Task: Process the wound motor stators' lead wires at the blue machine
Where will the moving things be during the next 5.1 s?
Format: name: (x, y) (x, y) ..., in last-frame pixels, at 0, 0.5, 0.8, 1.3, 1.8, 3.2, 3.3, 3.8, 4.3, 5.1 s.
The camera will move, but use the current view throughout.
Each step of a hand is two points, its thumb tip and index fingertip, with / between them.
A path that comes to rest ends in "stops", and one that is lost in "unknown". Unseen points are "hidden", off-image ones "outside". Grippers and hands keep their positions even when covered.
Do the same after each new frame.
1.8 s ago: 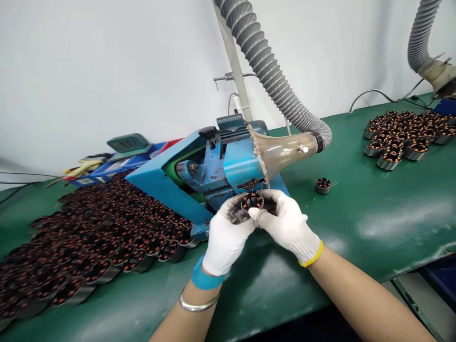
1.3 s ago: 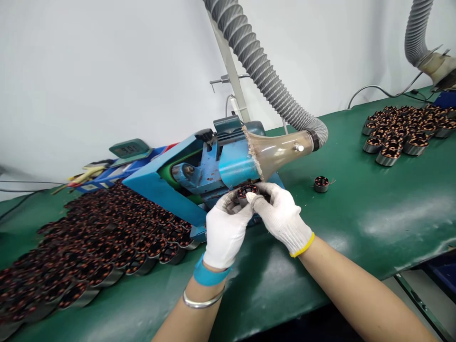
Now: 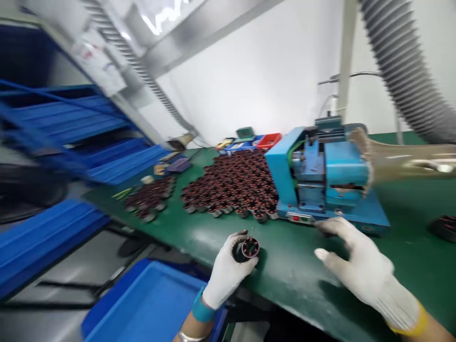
copper-wound motor stator: (248, 249) (150, 211) (150, 211) hidden hidden hidden hidden hidden hidden hidden
copper-wound motor stator: (445, 228) (413, 239) (393, 246) (358, 258) (332, 227) (340, 198) (341, 199) (340, 204) (334, 216) (334, 214)
left hand: (252, 254)/(246, 238) (196, 221)/(182, 228) (232, 242)/(221, 241) (339, 293)/(331, 231) (344, 236)/(335, 210) (359, 215)/(338, 190) (360, 215)/(338, 190) (359, 220)/(338, 194) (350, 228)/(330, 203) (352, 226)/(333, 200)

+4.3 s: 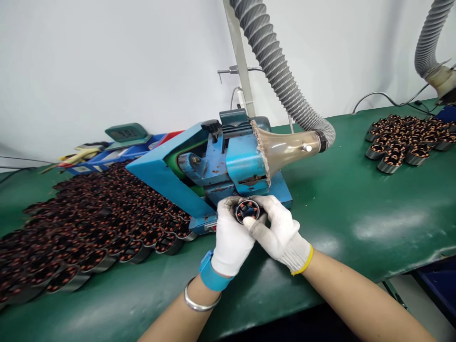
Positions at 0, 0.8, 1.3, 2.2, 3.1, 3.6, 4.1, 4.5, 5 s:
copper-wound motor stator: (247, 212) (248, 210) (251, 196) (248, 192) (254, 216) (247, 201) (247, 194) (252, 192) (248, 209)
left hand: (264, 216)/(243, 200) (263, 215)/(246, 195) (268, 200)/(250, 187) (267, 197)/(248, 190) (266, 216)/(248, 205) (261, 204)/(244, 192) (260, 196)/(248, 186) (265, 196)/(252, 184) (264, 209)/(249, 194)
right hand: (245, 223)/(246, 201) (249, 214)/(258, 196) (245, 202)/(246, 190) (248, 197)/(246, 183) (274, 194)/(271, 199) (236, 221)/(249, 189) (244, 205)/(248, 184) (249, 202)/(251, 183) (242, 227)/(252, 192)

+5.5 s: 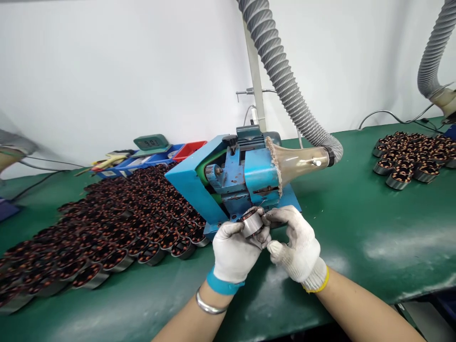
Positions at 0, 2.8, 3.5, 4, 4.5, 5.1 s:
left hand: (243, 219)/(259, 212) outside outside outside outside outside
right hand: (265, 245)/(268, 219) outside outside outside outside outside

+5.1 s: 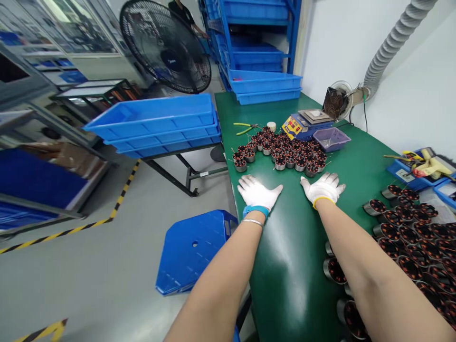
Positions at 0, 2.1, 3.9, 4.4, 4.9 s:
left hand: (281, 186)/(248, 175) outside unknown
right hand: (304, 180)/(329, 174) outside unknown

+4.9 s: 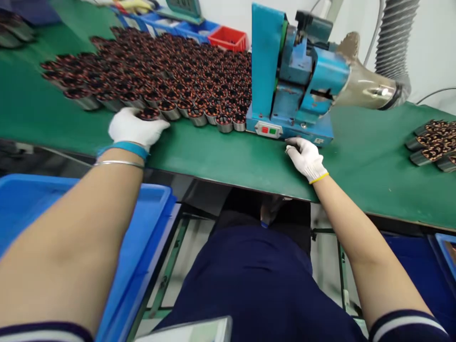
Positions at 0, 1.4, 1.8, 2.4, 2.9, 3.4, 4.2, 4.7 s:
copper-wound motor stator: (148, 116) (158, 125) (283, 152) (322, 123) (315, 107) (316, 109) (306, 119) (318, 104)
left hand: (171, 124)/(143, 117) (182, 133)/(169, 127) (284, 166)/(296, 136) (330, 127)/(319, 113) (329, 107)/(317, 102) (326, 114)/(314, 107) (317, 126)/(300, 114) (333, 109)/(319, 100)
right hand: (288, 148)/(286, 142) (293, 153)/(293, 147) (277, 167)/(278, 131) (306, 128)/(321, 118) (298, 114)/(313, 107) (302, 118)/(313, 110) (310, 124)/(310, 115) (325, 107)/(320, 99)

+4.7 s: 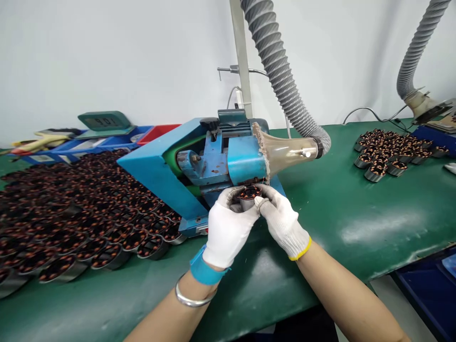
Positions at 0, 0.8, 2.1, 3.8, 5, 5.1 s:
copper-wound motor stator: (249, 196) (253, 223) (248, 198) (95, 321) hidden hidden
left hand: (264, 199)/(250, 188) (267, 226)/(252, 210) (263, 204)/(251, 190) (114, 322)/(125, 301) outside (30, 319)/(0, 309)
right hand: (257, 197)/(251, 184) (266, 209)/(259, 212) (243, 213)/(248, 189) unknown

